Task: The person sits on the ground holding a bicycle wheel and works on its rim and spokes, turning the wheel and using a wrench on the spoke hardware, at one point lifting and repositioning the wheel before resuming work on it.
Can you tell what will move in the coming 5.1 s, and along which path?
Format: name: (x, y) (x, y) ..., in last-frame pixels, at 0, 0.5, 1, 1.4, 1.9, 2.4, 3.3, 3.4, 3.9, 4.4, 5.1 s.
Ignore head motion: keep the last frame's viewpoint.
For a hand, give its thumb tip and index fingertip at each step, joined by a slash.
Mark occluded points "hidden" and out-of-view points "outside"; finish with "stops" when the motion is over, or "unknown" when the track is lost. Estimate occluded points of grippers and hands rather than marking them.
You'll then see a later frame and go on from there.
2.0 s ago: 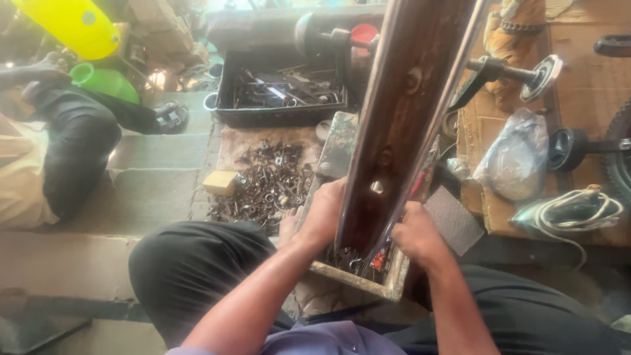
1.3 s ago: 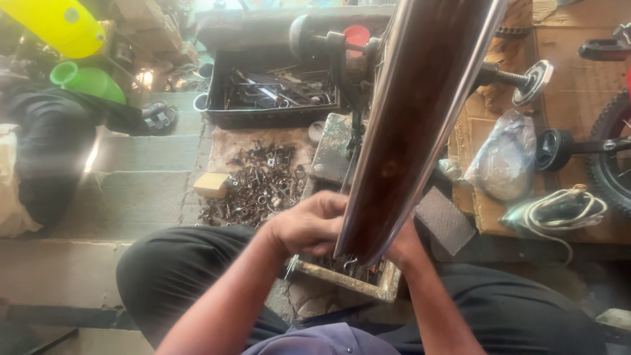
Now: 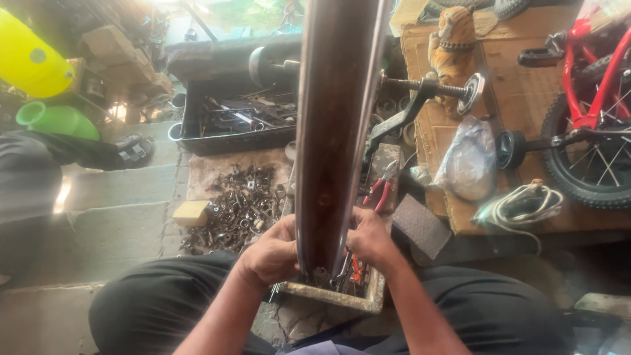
bicycle wheel with rusty chrome rim: (335, 133) (330, 129) (332, 155) (321, 185) (342, 171) (333, 175) (340, 172) (340, 173) (336, 174) (321, 179) (324, 176)
left hand: (310, 243)/(323, 242) (319, 247)/(322, 244) (326, 235)/(326, 226) (285, 235)/(282, 227) (307, 274)/(300, 253) (299, 268)/(285, 254) (306, 273)/(299, 244) (307, 273)/(302, 247) (302, 267)/(300, 255) (302, 250)/(289, 236) (304, 263)/(300, 253)
right hand: (333, 228)/(333, 225) (343, 216)/(341, 206) (338, 232)/(329, 217) (356, 208)/(353, 204) (348, 220)/(348, 215) (345, 223)/(343, 220) (345, 219)/(343, 213) (347, 220)/(344, 217) (346, 219)/(345, 215) (345, 217)/(343, 211) (351, 221)/(347, 217)

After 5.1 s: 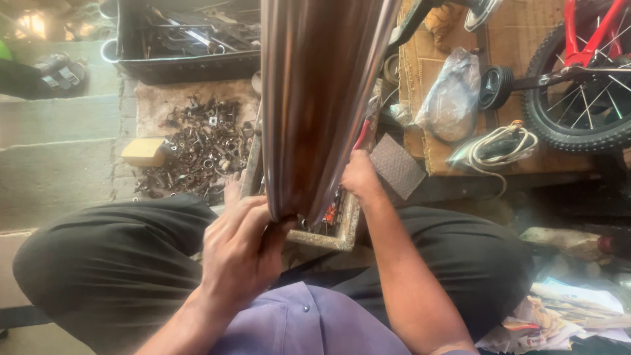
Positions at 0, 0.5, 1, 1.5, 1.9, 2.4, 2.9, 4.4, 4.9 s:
bicycle wheel with rusty chrome rim: (317, 108) (279, 111) (273, 114) (277, 110) (285, 111) (347, 95) (307, 108) (280, 111) (294, 110)
left hand: (292, 215)/(289, 204) (291, 219)/(290, 213) (291, 219)/(294, 210) (292, 211)/(287, 203) (290, 218)/(292, 207) (294, 212)/(289, 203) (297, 215)/(290, 208) (291, 216)/(295, 207) (247, 122)/(231, 86)
right hand: (335, 166)/(331, 161) (328, 157)/(334, 158) (315, 162)/(322, 148) (300, 185)/(286, 174) (312, 162)/(306, 163) (313, 185)/(289, 175) (319, 152)/(312, 146) (321, 154)/(312, 143) (305, 173)/(301, 163)

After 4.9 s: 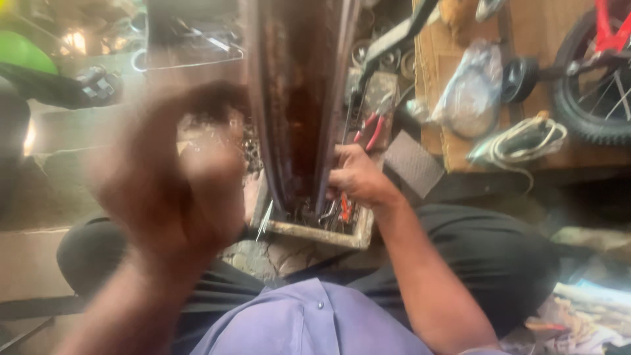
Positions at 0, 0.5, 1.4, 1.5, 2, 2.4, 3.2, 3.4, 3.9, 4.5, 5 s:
bicycle wheel with rusty chrome rim: (301, 113) (311, 111) (325, 107) (323, 109) (292, 108) (294, 108) (337, 96) (319, 97) (309, 106) (312, 101) (276, 91)
right hand: (313, 173)/(308, 163) (369, 130)/(371, 138) (354, 149)/(348, 155) (363, 141)/(356, 146) (366, 117)/(360, 116) (364, 118)/(355, 140) (357, 123)/(351, 127) (363, 119)/(362, 126) (363, 120)/(359, 122) (366, 120)/(354, 121) (363, 94)/(364, 90)

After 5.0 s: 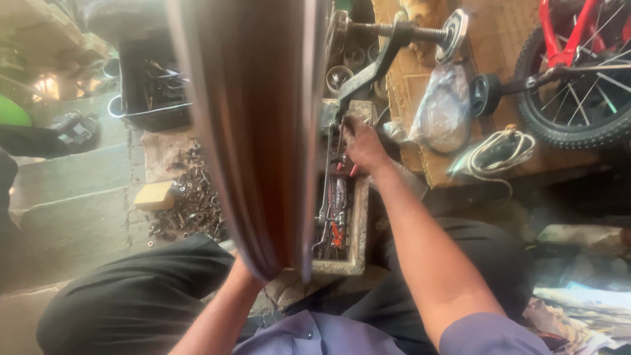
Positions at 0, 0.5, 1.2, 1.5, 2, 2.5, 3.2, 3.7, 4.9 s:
bicycle wheel with rusty chrome rim: (258, 138) (226, 140) (220, 147) (203, 145) (269, 146) (288, 148) (270, 151) (278, 151) (251, 179)
small metal spoke wrench: hidden hidden hidden hidden hidden hidden (346, 158) hidden (344, 178)
left hand: (281, 210)/(291, 208) (280, 211)/(287, 211) (289, 216)/(296, 214) (292, 211)/(301, 208) (274, 223)/(280, 217) (276, 220)/(280, 217) (268, 217)/(276, 213) (270, 223)/(274, 218) (261, 276)/(243, 254)
right hand: (344, 126)/(344, 121) (346, 125)/(342, 122) (347, 128)/(342, 127) (345, 129)/(341, 136) (339, 180)/(347, 156) (343, 171)/(345, 161) (339, 162)/(338, 164) (347, 150)/(347, 150) (355, 183)/(349, 165)

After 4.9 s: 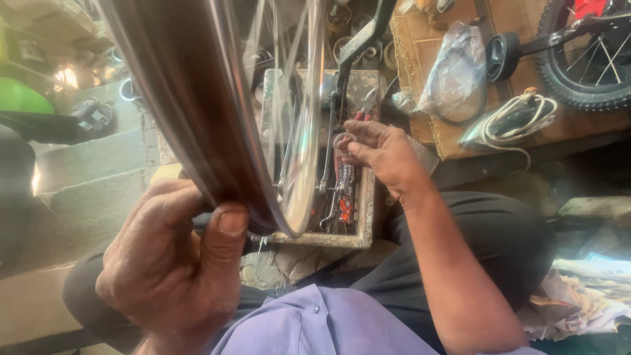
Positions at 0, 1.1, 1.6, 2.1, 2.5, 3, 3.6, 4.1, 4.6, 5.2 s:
bicycle wheel with rusty chrome rim: (222, 118) (209, 119) (207, 120) (209, 123) (226, 129) (211, 120) (232, 122) (250, 123) (241, 124) (205, 119)
small metal spoke wrench: (341, 142) (323, 170) (308, 167) (310, 165) (308, 176) (307, 170) hidden hidden (334, 129) (329, 139)
left hand: (234, 210)/(220, 194) (276, 227)/(290, 201) (297, 166)/(297, 153) (298, 164)/(292, 149) (303, 168)/(302, 156) (294, 177)/(298, 163) (315, 178)/(311, 167) (292, 182)/(302, 169) (251, 153)/(254, 149) (284, 172)/(285, 159)
right hand: (351, 146)/(345, 129) (330, 176)/(321, 157) (309, 182)/(302, 163) (310, 164)/(308, 153) (312, 181)/(304, 168) (309, 171)/(308, 166) (314, 127)/(305, 122) (308, 128)/(310, 120) (307, 129)/(315, 96) (298, 142)/(301, 113)

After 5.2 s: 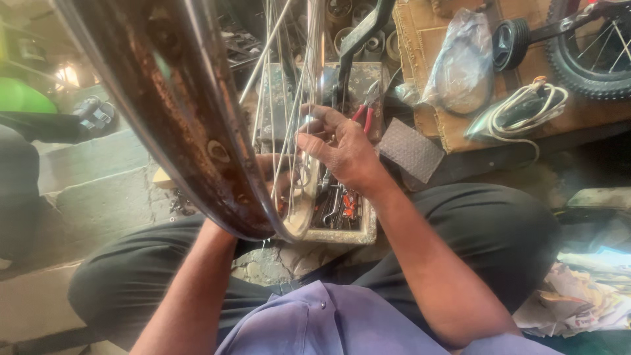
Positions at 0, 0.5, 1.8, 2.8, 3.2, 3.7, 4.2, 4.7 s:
bicycle wheel with rusty chrome rim: (202, 118) (194, 118) (256, 122) (192, 119) (207, 121) (189, 121) (168, 120) (196, 122)
small metal spoke wrench: (331, 137) (329, 136) (341, 124) (328, 132) (328, 132) (328, 131) (328, 131) hidden
left hand: (285, 171)/(286, 158) (264, 159)/(284, 154) (285, 187)/(288, 173) (296, 181)/(282, 161) (291, 175)/(301, 159) (275, 161)/(281, 153) (292, 186)/(304, 162) (311, 179)/(300, 160)
right hand: (299, 141)/(302, 110) (297, 139)/(299, 111) (310, 117)/(310, 100) (289, 140)/(297, 109) (290, 136)/(299, 107) (294, 140)/(296, 114) (299, 128)/(307, 106) (300, 120)/(307, 109)

